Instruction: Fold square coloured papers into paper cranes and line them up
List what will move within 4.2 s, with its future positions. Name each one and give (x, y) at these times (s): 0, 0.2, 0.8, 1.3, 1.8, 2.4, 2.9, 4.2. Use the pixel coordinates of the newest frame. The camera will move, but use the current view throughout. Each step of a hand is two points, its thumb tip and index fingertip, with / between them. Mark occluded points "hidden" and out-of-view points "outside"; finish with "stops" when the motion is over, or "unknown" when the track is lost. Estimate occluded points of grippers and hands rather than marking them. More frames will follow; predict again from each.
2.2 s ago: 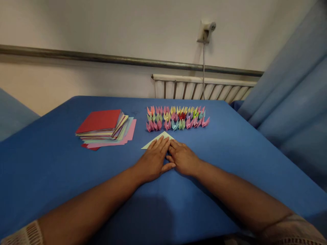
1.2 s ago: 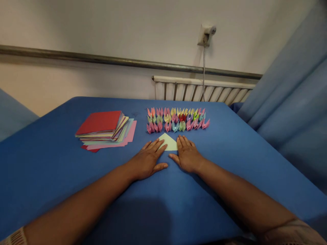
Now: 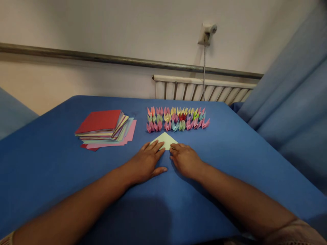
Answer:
light green origami paper: (166, 142) (163, 143) (166, 141) (166, 152) (171, 155) (169, 156) (168, 145) (163, 146)
left hand: (167, 171)/(166, 151) (160, 166)/(151, 154) (160, 152)/(162, 147) (158, 154)/(161, 151) (159, 160)/(160, 157) (156, 158)/(166, 153) (160, 151)/(160, 149) (160, 145)/(160, 144)
right hand: (171, 156)/(169, 152) (174, 153)/(173, 152) (173, 148)/(175, 142) (175, 148)/(170, 144) (176, 140)/(176, 133) (179, 148)/(172, 140) (175, 154)/(176, 152) (173, 150)/(175, 150)

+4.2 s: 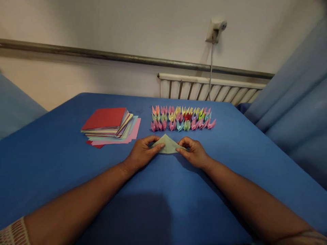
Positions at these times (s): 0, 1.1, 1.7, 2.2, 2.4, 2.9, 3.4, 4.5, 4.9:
left hand: (165, 144)/(164, 143) (167, 150)/(165, 153) (160, 144)/(161, 139) (171, 160)/(171, 141) (177, 180)/(172, 151) (168, 174)/(155, 148) (175, 177)/(170, 150) unknown
right hand: (177, 150)/(179, 150) (176, 151)/(178, 154) (181, 144)/(177, 136) (171, 158)/(166, 148) (171, 158)/(166, 148) (171, 158)/(166, 148) (187, 152)/(185, 151) (181, 148)/(183, 143) (180, 148)/(178, 134)

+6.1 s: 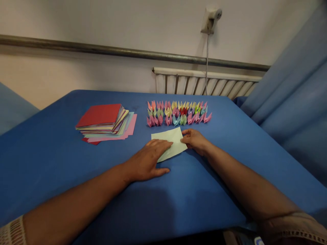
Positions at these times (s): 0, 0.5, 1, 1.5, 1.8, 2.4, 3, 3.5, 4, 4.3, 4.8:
light green origami paper: (170, 142) (167, 139) (168, 137) stops
left hand: (167, 169)/(173, 144) (156, 150)/(162, 142) (158, 141)/(160, 137) (159, 143)/(161, 128) (169, 159)/(168, 138) (169, 167)/(168, 143) (165, 156)/(157, 137) (170, 159)/(166, 138) (166, 158)/(168, 142) (166, 159)/(170, 143) (161, 147)/(163, 130)
right hand: (181, 142)/(181, 134) (184, 145)/(174, 134) (176, 139)/(177, 136) (176, 141)/(174, 129) (166, 154)/(166, 137) (166, 160)/(166, 142) (178, 145)/(181, 138) (167, 150)/(168, 135) (176, 138)/(179, 131) (178, 137)/(182, 133) (173, 144)/(173, 144)

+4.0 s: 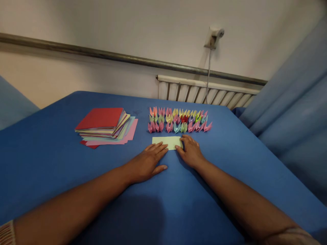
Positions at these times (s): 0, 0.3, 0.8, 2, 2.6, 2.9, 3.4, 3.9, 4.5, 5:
light green origami paper: (168, 143) (168, 143) (168, 143) (162, 154) (164, 148) stops
left hand: (166, 167)/(169, 149) (166, 167)/(171, 151) (161, 155)/(165, 137) (148, 157)/(157, 155) (154, 154)/(157, 152) (153, 151)/(152, 137) (169, 178)/(168, 150) (164, 175)/(159, 147) (161, 179)/(150, 159) (167, 173)/(166, 149)
right hand: (177, 146)/(180, 139) (179, 144)/(183, 140) (174, 152)/(174, 152) (182, 159)/(167, 150) (175, 151)/(174, 153) (177, 150)/(179, 146) (161, 172)/(162, 149) (164, 170)/(168, 147) (176, 159)/(176, 158) (169, 155)/(167, 142)

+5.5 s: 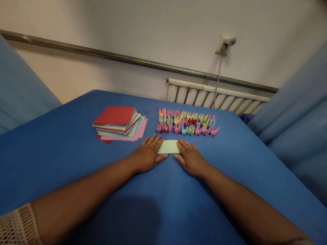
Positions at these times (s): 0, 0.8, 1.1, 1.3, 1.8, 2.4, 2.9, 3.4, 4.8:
light green origami paper: (169, 146) (167, 147) (168, 147) (168, 141) (169, 137) (170, 142) (171, 144) (169, 145) (169, 140)
left hand: (167, 156)/(165, 141) (162, 151)/(159, 141) (160, 148)/(160, 140) (161, 143)/(160, 133) (161, 138)/(162, 138) (166, 146)/(164, 144) (168, 148)/(164, 147) (166, 145)/(161, 143) (164, 149)/(168, 145)
right hand: (175, 156)/(176, 143) (175, 148)/(176, 136) (175, 145)/(179, 133) (176, 142)/(177, 141) (178, 140)/(177, 138) (173, 144)/(172, 142) (171, 147)/(172, 141) (172, 155)/(168, 146) (175, 143)/(174, 133)

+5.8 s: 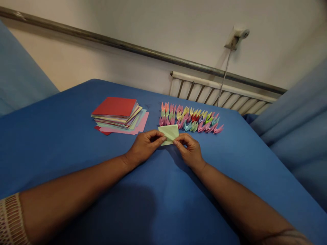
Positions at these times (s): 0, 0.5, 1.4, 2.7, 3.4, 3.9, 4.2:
light green origami paper: (169, 134) (168, 136) (168, 137) (171, 139) stops
left hand: (166, 138)/(165, 140) (166, 138)/(161, 129) (165, 137)/(163, 131) (167, 142)/(170, 140) (170, 145)/(173, 141) (169, 146)/(170, 140) (169, 147)/(170, 139)
right hand: (175, 142)/(175, 144) (173, 143)/(178, 135) (171, 146)/(168, 147) (178, 137)/(178, 134) (174, 145)/(174, 142) (174, 142)/(179, 141) (174, 143)/(179, 129)

